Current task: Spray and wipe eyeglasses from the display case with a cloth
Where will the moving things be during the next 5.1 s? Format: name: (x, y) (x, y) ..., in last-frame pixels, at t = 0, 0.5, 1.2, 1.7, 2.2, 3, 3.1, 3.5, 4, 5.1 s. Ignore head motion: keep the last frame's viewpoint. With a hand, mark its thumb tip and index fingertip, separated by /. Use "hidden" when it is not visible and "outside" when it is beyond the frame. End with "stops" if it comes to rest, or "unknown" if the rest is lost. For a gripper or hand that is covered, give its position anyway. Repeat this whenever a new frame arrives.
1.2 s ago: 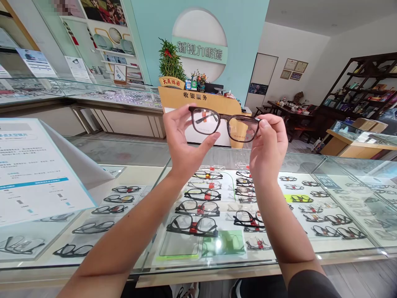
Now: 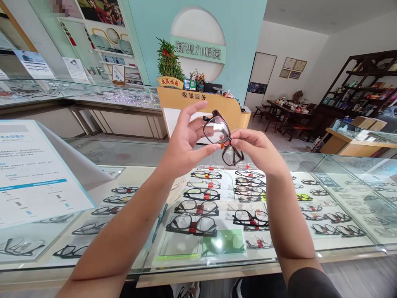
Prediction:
dark-framed eyeglasses with red tag: (224, 139) (226, 129) (251, 159) (257, 201) (258, 203) (248, 203) stops
dark thin-framed eyeglasses with red tag: (250, 190) (250, 190) (250, 190) (250, 190) (250, 190) (253, 186) (253, 181) (209, 151) (216, 158) (216, 168)
left hand: (224, 150)/(209, 106) (225, 143)/(226, 142) (248, 167)/(245, 169) (251, 199)/(250, 206) (255, 202)/(251, 203) (272, 205)/(260, 197) (274, 200)/(265, 191) (207, 166)/(213, 156) (211, 174)/(216, 165) (212, 173)/(212, 170)
right hand: (229, 142)/(227, 147) (232, 137)/(228, 140) (284, 156)/(297, 175) (277, 162)/(284, 171) (274, 162)/(282, 172) (280, 158)/(288, 171) (281, 158)/(289, 171) (282, 161)/(288, 173) (243, 163)/(252, 176) (217, 180)/(219, 184)

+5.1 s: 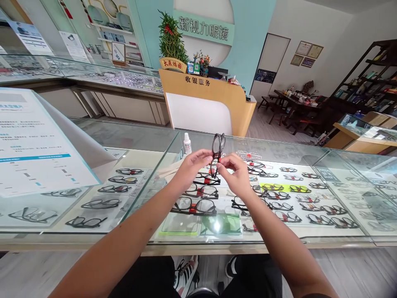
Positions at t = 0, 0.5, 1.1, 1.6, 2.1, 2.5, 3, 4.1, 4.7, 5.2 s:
dark thin-framed eyeglasses with red tag: (216, 154) (215, 155) (212, 151) (208, 151) (208, 152) (209, 153) (210, 151) (219, 151) (211, 145) (199, 139)
left hand: (213, 157)/(213, 155) (214, 158)/(214, 159) (208, 151)/(205, 153) (203, 150)/(201, 153) (205, 151)/(202, 154) (205, 152)/(202, 154) (207, 150)/(204, 153) (212, 155)/(208, 156) (203, 147)/(199, 149) (195, 142)/(191, 145)
right hand: (217, 164)/(220, 168) (217, 165)/(219, 169) (229, 158)/(229, 164) (239, 153)/(239, 159) (240, 152)/(240, 159) (242, 152)/(241, 158) (238, 160)/(235, 165) (230, 157)/(232, 163) (232, 157)/(235, 164) (224, 162)/(227, 172)

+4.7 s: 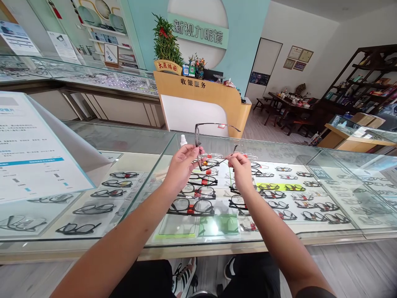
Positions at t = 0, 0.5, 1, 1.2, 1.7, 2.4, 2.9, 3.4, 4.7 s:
dark thin-framed eyeglasses with red tag: (208, 147) (196, 140) (214, 151) (214, 151) (216, 152) (226, 150) (226, 151) (227, 151) (213, 160)
small white spray bottle: (184, 142) (184, 142) (184, 142) (184, 142) (184, 142) (184, 142) (178, 148) (181, 150) (197, 163)
left hand: (201, 148)/(196, 151) (192, 144)/(188, 146) (213, 161)/(208, 160) (211, 161)/(207, 161) (213, 162)/(209, 163) (195, 152)/(192, 146) (193, 151)/(190, 144) (196, 153)/(183, 148) (198, 149)/(204, 159)
right hand: (229, 157)/(231, 164) (221, 162)/(224, 172) (216, 167)/(217, 165) (208, 173)/(209, 158) (207, 171)/(208, 161) (215, 163)/(215, 156) (218, 161)/(217, 154) (222, 159)/(219, 156) (211, 170)/(206, 168)

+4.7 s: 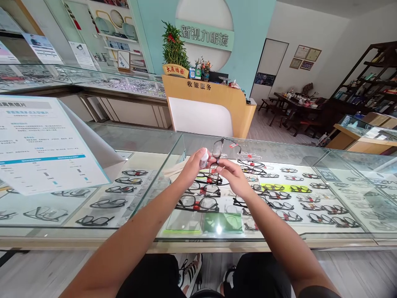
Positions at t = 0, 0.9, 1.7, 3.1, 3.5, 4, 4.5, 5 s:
dark thin-framed eyeglasses with red tag: (218, 158) (228, 153) (228, 155) (226, 156) (225, 156) (225, 156) (225, 156) (216, 167)
small white spray bottle: (203, 158) hidden (173, 150) stops
beige cleaning cloth: (174, 171) (174, 171) (174, 171) (174, 171) (174, 171) (179, 172) (183, 169) hidden
right hand: (216, 168)/(212, 166) (226, 158)/(220, 156) (225, 159)/(219, 155) (224, 160)/(218, 157) (224, 161)/(218, 158) (224, 161)/(218, 158) (223, 162)/(217, 160) (216, 183)/(206, 174)

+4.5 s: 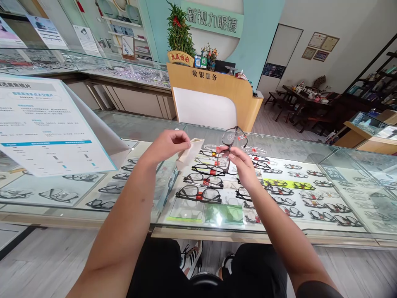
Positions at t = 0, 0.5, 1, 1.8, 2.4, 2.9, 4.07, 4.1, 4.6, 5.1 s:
dark thin-framed eyeglasses with red tag: (230, 148) (220, 159) (228, 153) (228, 153) (230, 152) (232, 151) (230, 152) (230, 152) (227, 154) (223, 156)
beige cleaning cloth: (190, 154) (193, 166) (205, 164) (208, 165) (209, 164) (211, 163) (213, 175) (213, 175) (209, 148) (212, 145)
left hand: (191, 147)/(187, 147) (200, 152)/(192, 154) (207, 156)/(200, 157) (205, 167)/(208, 163) (208, 162)/(202, 164) (208, 164)/(205, 163) (220, 159)/(220, 163) (220, 159)/(220, 162) (211, 144)/(207, 145) (215, 149)/(212, 150)
right hand: (228, 154)/(222, 152) (220, 174)/(210, 165) (230, 160)/(220, 156) (230, 160)/(220, 156) (232, 159)/(224, 156) (234, 158)/(225, 153) (233, 159)/(223, 155) (234, 159)/(224, 154) (228, 154)/(217, 159) (221, 157)/(212, 165)

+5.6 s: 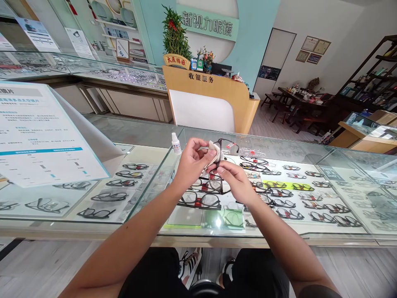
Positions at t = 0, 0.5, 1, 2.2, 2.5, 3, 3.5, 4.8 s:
left hand: (218, 151)/(206, 149) (220, 154)/(213, 159) (222, 162)/(214, 160) (216, 155)/(213, 158) (223, 162)/(218, 156) (220, 155)/(213, 157) (213, 151)/(213, 156) (212, 149)/(213, 156)
right hand: (217, 167)/(208, 175) (217, 167)/(209, 176) (216, 168)/(210, 176) (224, 162)/(215, 172) (222, 164)/(213, 175) (215, 169)/(206, 179) (223, 164)/(216, 176) (222, 164)/(215, 178)

